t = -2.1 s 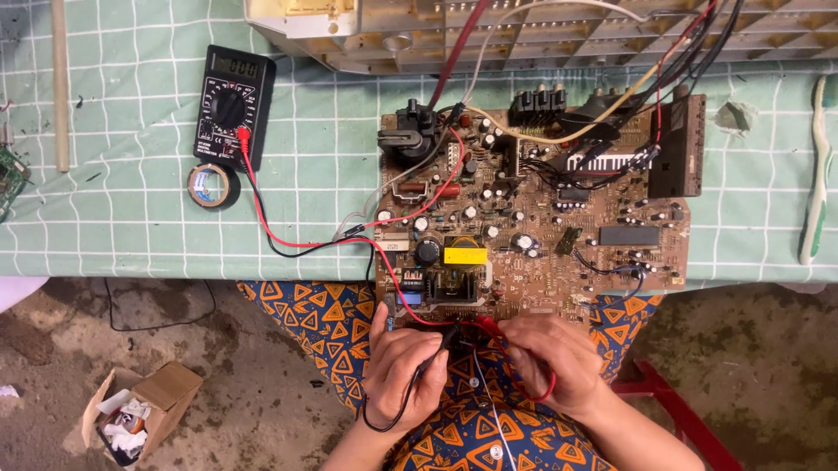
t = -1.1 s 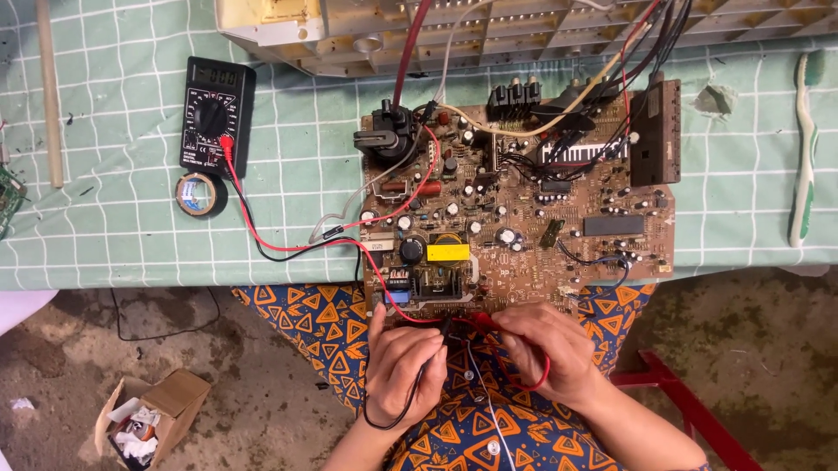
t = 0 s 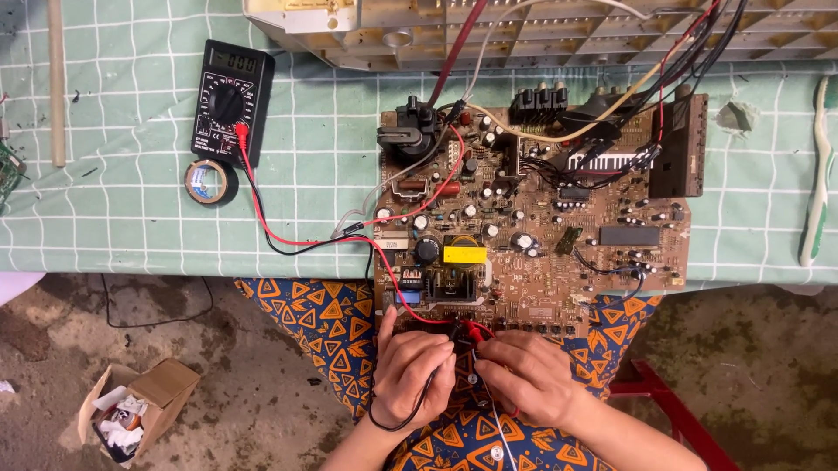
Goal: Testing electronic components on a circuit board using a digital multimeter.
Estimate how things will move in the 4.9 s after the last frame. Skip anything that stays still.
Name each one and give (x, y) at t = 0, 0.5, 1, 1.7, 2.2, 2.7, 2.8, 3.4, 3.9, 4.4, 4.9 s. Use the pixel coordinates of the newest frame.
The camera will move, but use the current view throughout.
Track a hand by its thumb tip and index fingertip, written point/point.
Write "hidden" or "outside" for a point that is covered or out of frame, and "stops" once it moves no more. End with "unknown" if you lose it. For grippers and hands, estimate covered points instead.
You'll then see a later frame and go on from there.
red multimeter probe: (475, 335) (475, 336) (478, 331) (447, 328) (442, 328) (442, 325) (443, 325) (493, 338) (398, 368) outside outside
black multimeter probe: (453, 334) (454, 334) (411, 339) (388, 342) (392, 338) (394, 339) (394, 339) (399, 357) hidden hidden hidden
left hand: (450, 358)/(450, 348) (449, 362)/(449, 351) (406, 360)/(401, 349) (384, 354)/(380, 345) (390, 351)/(385, 339) (393, 351)/(388, 341) (392, 353)/(387, 342) (401, 389)/(400, 369) outside outside outside
right hand: (488, 382)/(478, 363) (482, 384)/(471, 370) (489, 367)/(487, 359) (464, 355)/(463, 346) (456, 351)/(455, 338) (455, 345)/(455, 334) (455, 345)/(455, 334) (523, 354)/(518, 338) (429, 354)/(416, 317) outside unknown

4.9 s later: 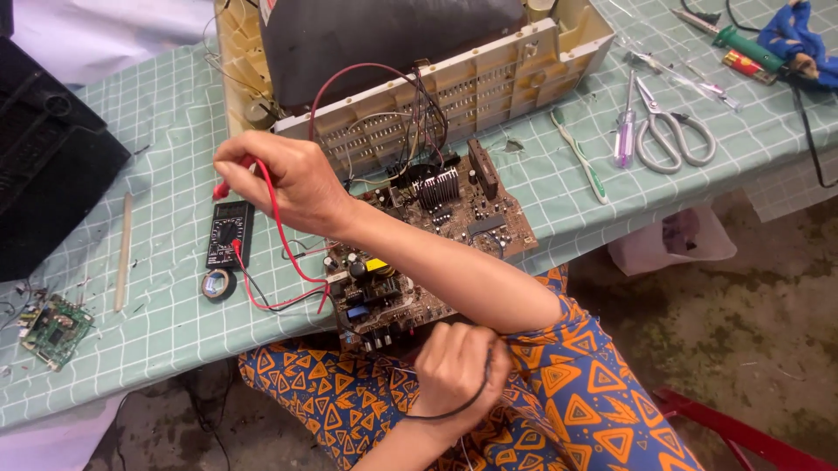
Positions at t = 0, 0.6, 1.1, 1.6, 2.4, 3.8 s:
red multimeter probe: (223, 190) (246, 148) hidden hidden (418, 233) (436, 247)
black multimeter probe: hidden (470, 361) (449, 340) (388, 337) (314, 332) (397, 255)
left hand: (496, 336)/(486, 348) (501, 348)/(497, 347) (457, 322)/(453, 324) (511, 339)/(501, 344) (328, 325)/(334, 321) (396, 268)/(393, 262)
right hand: (219, 168)/(220, 171) (243, 120)/(247, 133) (252, 134)/(252, 135) (244, 164)/(254, 163) (435, 228)/(429, 224) (446, 251)/(449, 249)

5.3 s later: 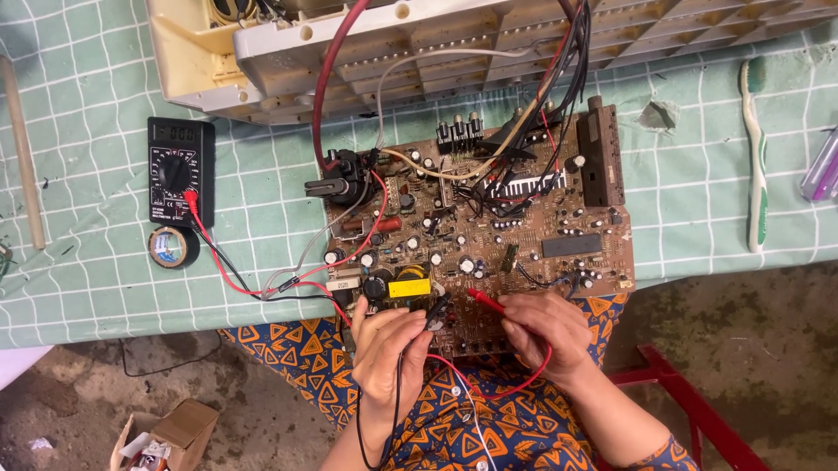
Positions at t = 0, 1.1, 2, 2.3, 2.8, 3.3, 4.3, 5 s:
red multimeter probe: (491, 304) (482, 322) (480, 318) (479, 317) (480, 317) (476, 335) (458, 332) (475, 344)
black multimeter probe: (435, 315) (432, 332) (435, 327) (435, 327) (436, 327) (423, 353) (419, 345) (422, 355)
left hand: (428, 333)/(423, 325) (420, 360)/(418, 349) (433, 356)/(430, 347) (433, 356)/(431, 347) (434, 357)/(431, 348) (413, 382)/(413, 370) (418, 372)/(417, 365) (417, 381)/(413, 370)
right hand: (505, 320)/(510, 315) (496, 345)/(498, 338) (493, 338)/(497, 332) (490, 337)/(496, 327) (489, 335)/(495, 325) (493, 360)/(495, 351) (469, 356)/(469, 348) (495, 366)/(494, 355)

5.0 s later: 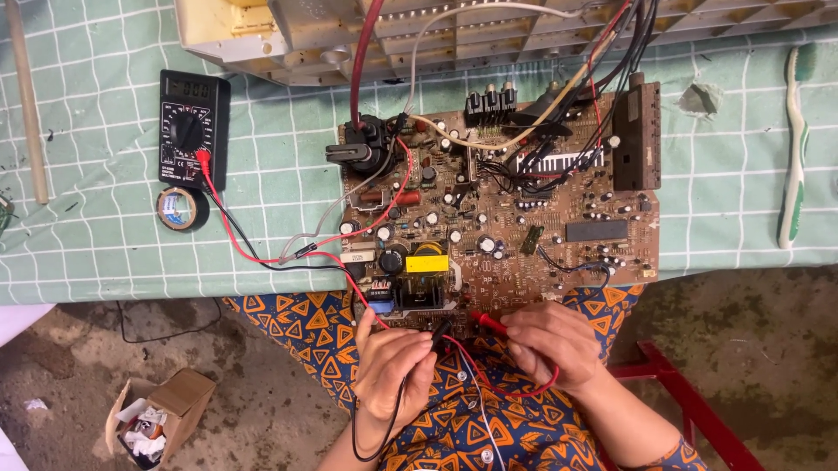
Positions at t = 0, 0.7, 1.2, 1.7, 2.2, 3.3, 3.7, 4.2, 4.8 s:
red multimeter probe: (492, 324) (487, 323) (487, 323) (512, 315) (507, 318) (560, 303) (562, 302) (551, 298) (549, 297)
black multimeter probe: (439, 332) (440, 331) (441, 329) (448, 332) (458, 325) (500, 308) (507, 306) stops
left hand: (433, 357)/(428, 347) (434, 354)/(429, 346) (435, 355)/(430, 346) (443, 359)/(439, 348) (456, 349)/(454, 340) (503, 343)/(499, 339) (509, 340)/(508, 333) (509, 339)/(512, 329) (499, 333)/(499, 326)
right hand: (513, 347)/(512, 336) (503, 344)/(500, 335) (502, 343)/(501, 336) (530, 338)/(529, 328) (523, 335)/(523, 327) (578, 324)/(578, 315) (574, 318)/(577, 312) (559, 314)/(572, 308) (555, 312)/(567, 303)

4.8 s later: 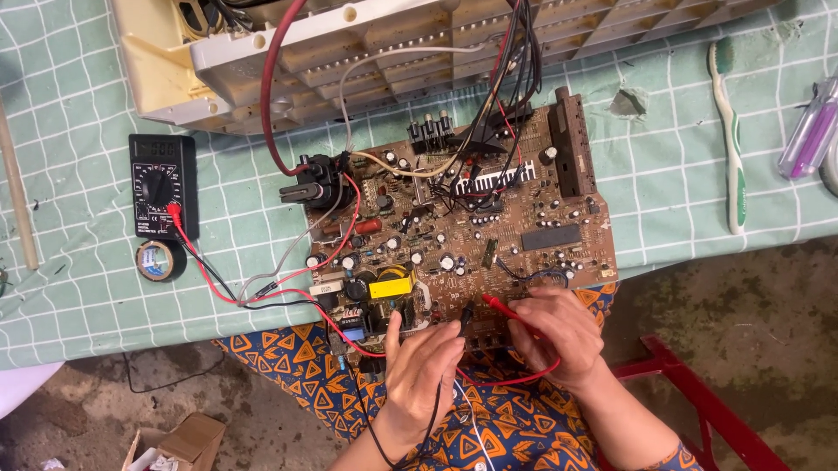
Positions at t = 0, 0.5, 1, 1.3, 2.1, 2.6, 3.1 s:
right hand: (511, 322)/(519, 312) (524, 315)/(535, 312) (524, 319)/(532, 315) (525, 316)/(534, 312) (520, 319)/(526, 307) (528, 327)/(531, 317) (526, 326)/(528, 314)

